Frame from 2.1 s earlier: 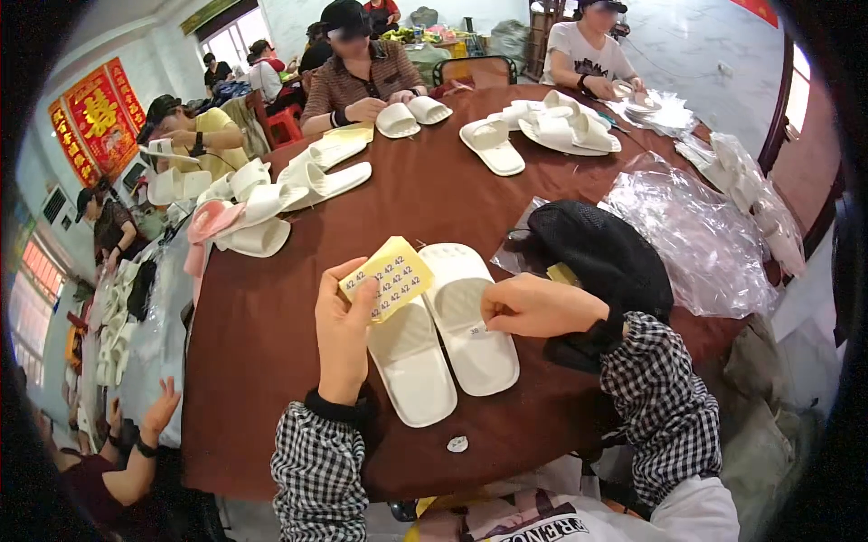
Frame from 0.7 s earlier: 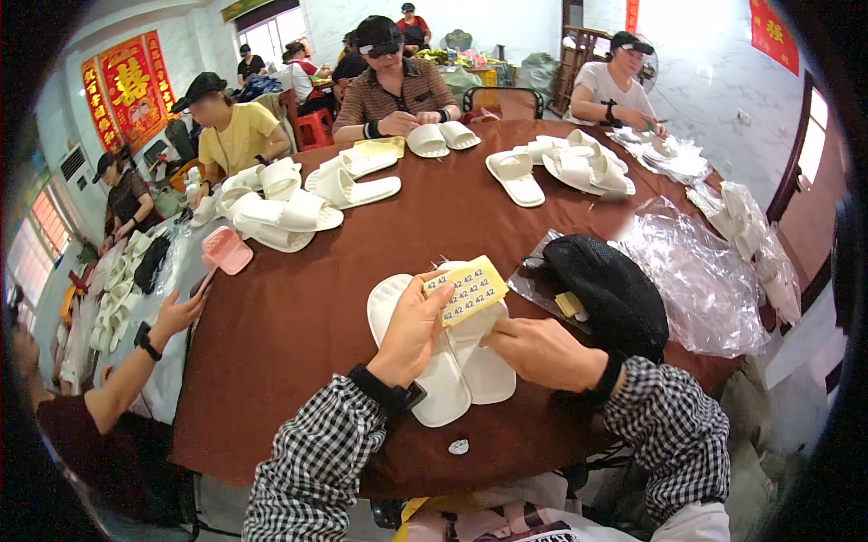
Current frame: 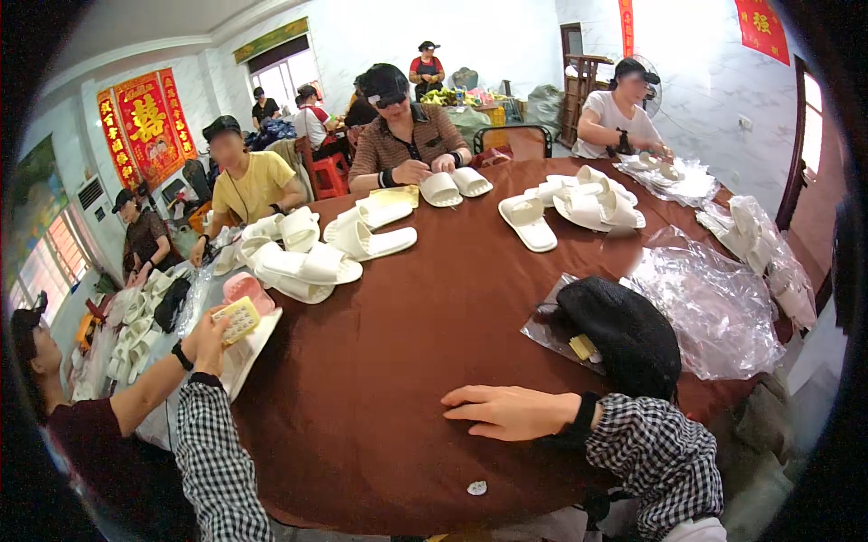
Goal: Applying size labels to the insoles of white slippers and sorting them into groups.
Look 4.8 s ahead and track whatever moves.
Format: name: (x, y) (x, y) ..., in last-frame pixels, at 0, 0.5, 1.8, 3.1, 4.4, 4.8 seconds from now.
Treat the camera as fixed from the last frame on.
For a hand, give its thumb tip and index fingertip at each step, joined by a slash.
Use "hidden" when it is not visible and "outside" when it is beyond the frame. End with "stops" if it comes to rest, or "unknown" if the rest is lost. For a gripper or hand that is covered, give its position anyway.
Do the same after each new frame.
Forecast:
yellow size label sheets: (236, 320) (259, 315) (466, 390) (469, 397) stops
white slipper: (233, 363) (210, 365) (210, 365) (210, 365) hidden hidden
white slipper: (294, 282) (294, 282) (287, 267) (274, 342) (195, 357) (216, 327)
white slipper: (312, 264) (312, 264) (328, 263) (322, 334) (219, 345) (226, 343)
left hand: (229, 317)/(229, 309) (251, 313)/(247, 302) (333, 286)/(305, 258) (258, 375)/(266, 339) (217, 374)/(215, 344) (347, 303)/(347, 272)
right hand: (475, 435)/(447, 415) (480, 434)/(456, 416) (485, 387)/(478, 371) (492, 391)/(481, 374) stops

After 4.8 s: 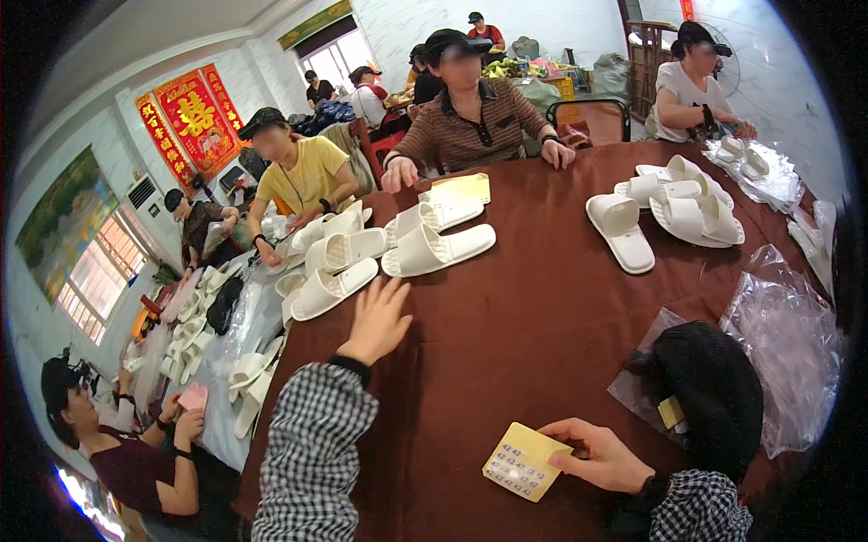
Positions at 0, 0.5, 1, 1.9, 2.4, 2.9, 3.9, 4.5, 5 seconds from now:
yellow size label sheets: (526, 462) (523, 465) (519, 464) (601, 443) (675, 402) (639, 423) (590, 416) (578, 433) (595, 433)
white slipper: (682, 221) (682, 221) (682, 221) (682, 221) (663, 223) (648, 237) (466, 404) (454, 400) (449, 436)
white slipper: (716, 218) (716, 218) (716, 218) (716, 218) (705, 227) (697, 250) (555, 432) (537, 439) (546, 478)
left hand: (404, 321)/(403, 286) (429, 284)/(435, 268) (426, 292)/(429, 275) (651, 300)/(652, 267) (652, 215)/(630, 204) (623, 228)/(620, 224) (427, 382)/(432, 359) (399, 380)/(406, 366) (419, 371)/(425, 359)
right hand: (552, 458)/(542, 433) (543, 463)/(537, 438) (544, 462)/(536, 436) (631, 427)/(615, 393) (695, 394)/(678, 368) (670, 401)/(648, 380) (621, 399)/(600, 382) (606, 414)/(589, 403) (613, 400)/(597, 396)

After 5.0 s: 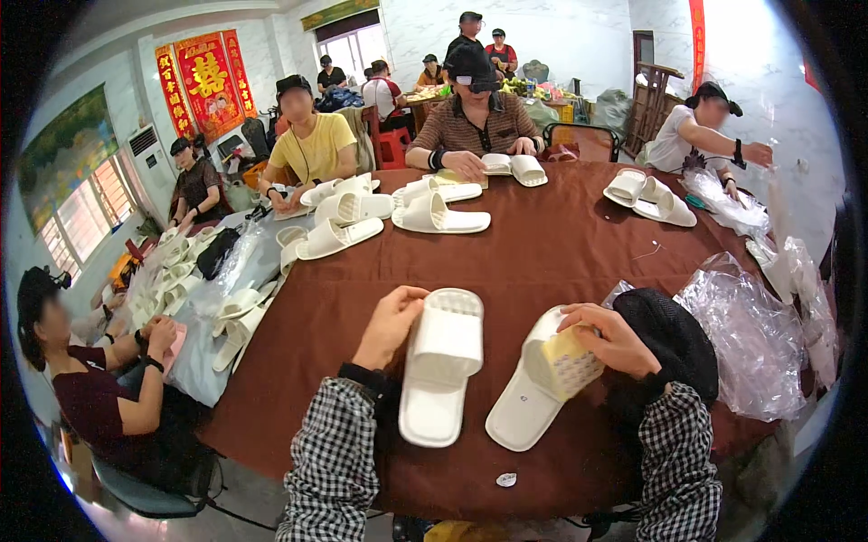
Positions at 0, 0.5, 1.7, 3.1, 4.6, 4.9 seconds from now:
yellow size label sheets: (571, 362) (589, 404) (537, 346) (522, 349) (490, 314) (477, 312)
white slipper: (441, 364) (471, 361) (493, 371) stops
white slipper: (534, 381) (536, 379) (553, 356) stops
small size 42 sticker: hidden hidden hidden (518, 348) (530, 349) (495, 381)
left hand: (423, 301)/(427, 295) (458, 367)/(460, 324) (523, 368)/(508, 295) (509, 359)/(511, 336) (470, 318)/(466, 305) (453, 310)/(455, 303)
right hand: (586, 332)/(573, 328) (582, 378)/(568, 382) (555, 321)/(546, 310) (531, 361)/(533, 342) (536, 352)/(540, 345) (503, 378)/(505, 371)

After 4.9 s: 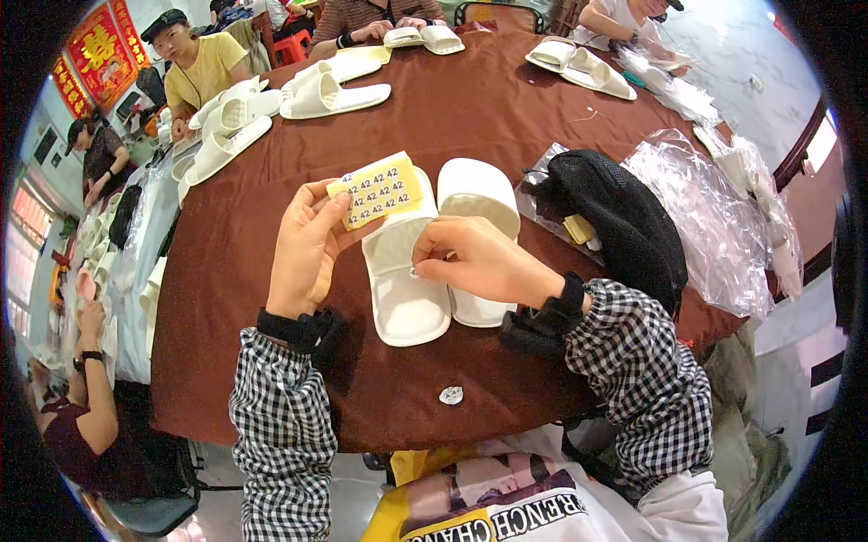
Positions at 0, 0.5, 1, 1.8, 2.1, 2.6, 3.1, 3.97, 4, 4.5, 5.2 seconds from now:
yellow size label sheets: (376, 190) (376, 196) (377, 199) (380, 199) (380, 199) (381, 199) (381, 200) (370, 189) (369, 189) (348, 174) (356, 158)
white slipper: (406, 268) (406, 268) (406, 268) (406, 268) (406, 268) (406, 268) (406, 268) (406, 268) (406, 268) (406, 268) (410, 251)
white slipper: (479, 237) (479, 237) (479, 237) (479, 237) (479, 237) (479, 237) (479, 237) (479, 237) (479, 237) (479, 237) (525, 244)
left hand: (344, 192)/(348, 184) (343, 191)/(348, 189) (347, 193)/(350, 189) (348, 192)/(351, 188) (349, 193)/(352, 189) (349, 193)/(352, 190) (348, 194)/(352, 189) (342, 194)/(340, 156) (341, 194)/(339, 157) (323, 184)/(318, 144) (384, 218)/(356, 152)
right hand: (423, 267)/(424, 258) (417, 266)/(419, 264) (416, 270)/(419, 264) (416, 272)/(417, 262) (421, 273)/(418, 264) (462, 301)/(422, 278) (464, 303)/(423, 277) (464, 299)/(421, 277) (462, 300)/(417, 278) (508, 185)/(489, 173) (515, 204)/(509, 171)

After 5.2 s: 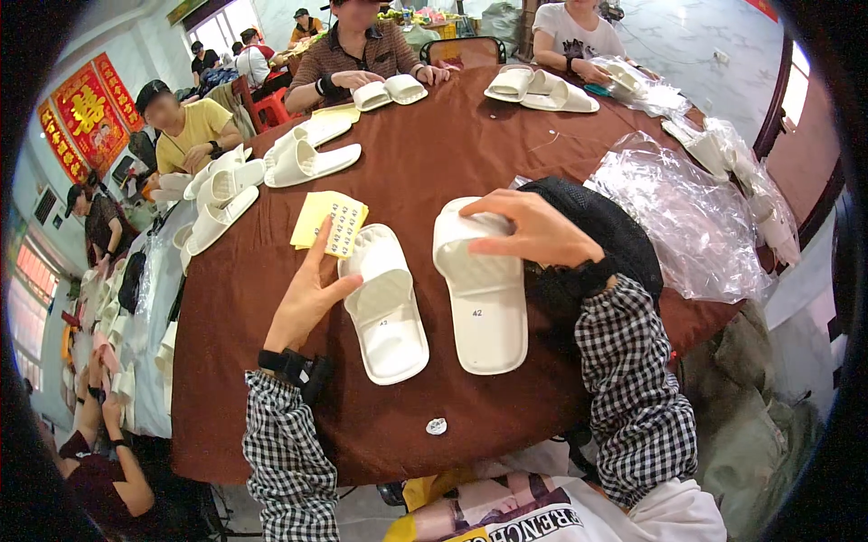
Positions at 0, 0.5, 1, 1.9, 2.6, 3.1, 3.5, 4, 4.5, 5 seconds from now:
yellow size label sheets: (330, 224) (296, 256) (300, 246) (323, 233) (327, 230) (262, 241) (392, 236) (307, 239) (173, 278) (208, 223)
white slipper: (382, 304) (361, 298) (355, 301) (345, 298) (331, 301) (314, 295) (311, 285) (257, 296) (163, 347) (153, 359)
white slipper: (483, 285) (440, 264) (414, 250) (396, 272) (378, 275) (320, 284) (310, 269) (258, 276) (166, 334) (155, 339)
left hand: (359, 275)/(330, 217) (346, 295)/(303, 254) (353, 343)/(307, 245) (362, 339)/(329, 244) (369, 335)/(337, 237) (307, 333)/(266, 242) (408, 309)/(387, 252) (316, 307)/(309, 251) (186, 329)/(176, 289) (242, 251)/(229, 221)
right hand: (474, 247)/(469, 215) (458, 231)/(483, 197) (434, 243)/(463, 192) (437, 309)/(427, 228) (426, 328)/(411, 236) (414, 339)/(387, 319) (433, 260)/(422, 256) (432, 265)/(425, 267) (427, 274)/(421, 277) (426, 279)/(420, 280)

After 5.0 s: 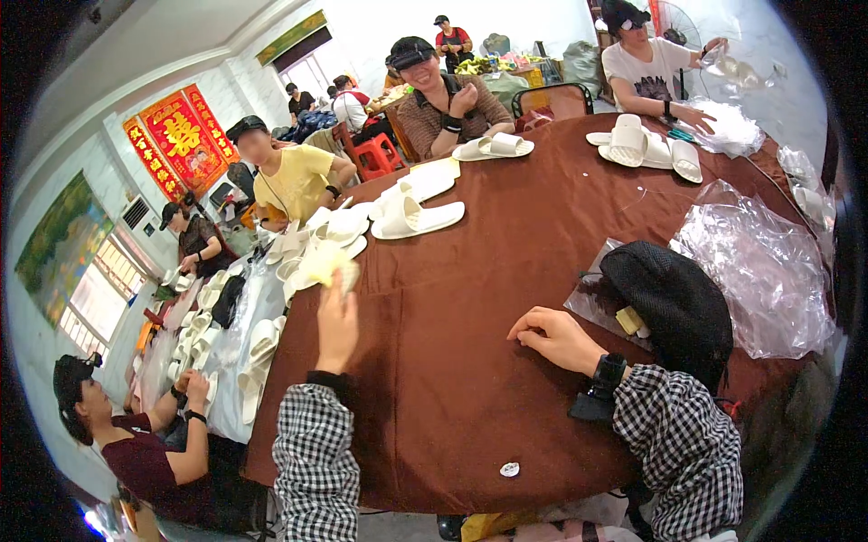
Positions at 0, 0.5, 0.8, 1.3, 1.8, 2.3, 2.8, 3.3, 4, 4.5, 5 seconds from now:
yellow size label sheets: (325, 266) (469, 282) (453, 294) (454, 309) (448, 321) (443, 294) (328, 301) (421, 285) (392, 289) (421, 286) (416, 297)
white slipper: (682, 157) (682, 157) (682, 157) (682, 157) (684, 160) (562, 148) (447, 372) (526, 366) (528, 341) stops
white slipper: (625, 141) (625, 141) (625, 141) (625, 141) (625, 141) (595, 176) (473, 310) (494, 318) (466, 344) (466, 354) (470, 361)
left hand: (357, 294)/(345, 266) (466, 289)/(466, 280) (443, 304)/(448, 289) (449, 313)/(455, 307) (440, 322)/(447, 318) (429, 299)/(437, 288) (312, 310)/(320, 291) (444, 325)/(427, 274) (419, 326)/(403, 285) (451, 336)/(426, 279) (445, 338)/(423, 289)
right hand: (524, 335)/(519, 335) (531, 315)/(524, 312) (519, 209)/(512, 208) (692, 148)/(689, 147) (669, 180)/(668, 176) (563, 106)/(569, 116) (535, 289)/(541, 277) (568, 341)/(571, 298) (548, 318)/(532, 278) (556, 332)/(537, 293) (540, 352)/(542, 349)

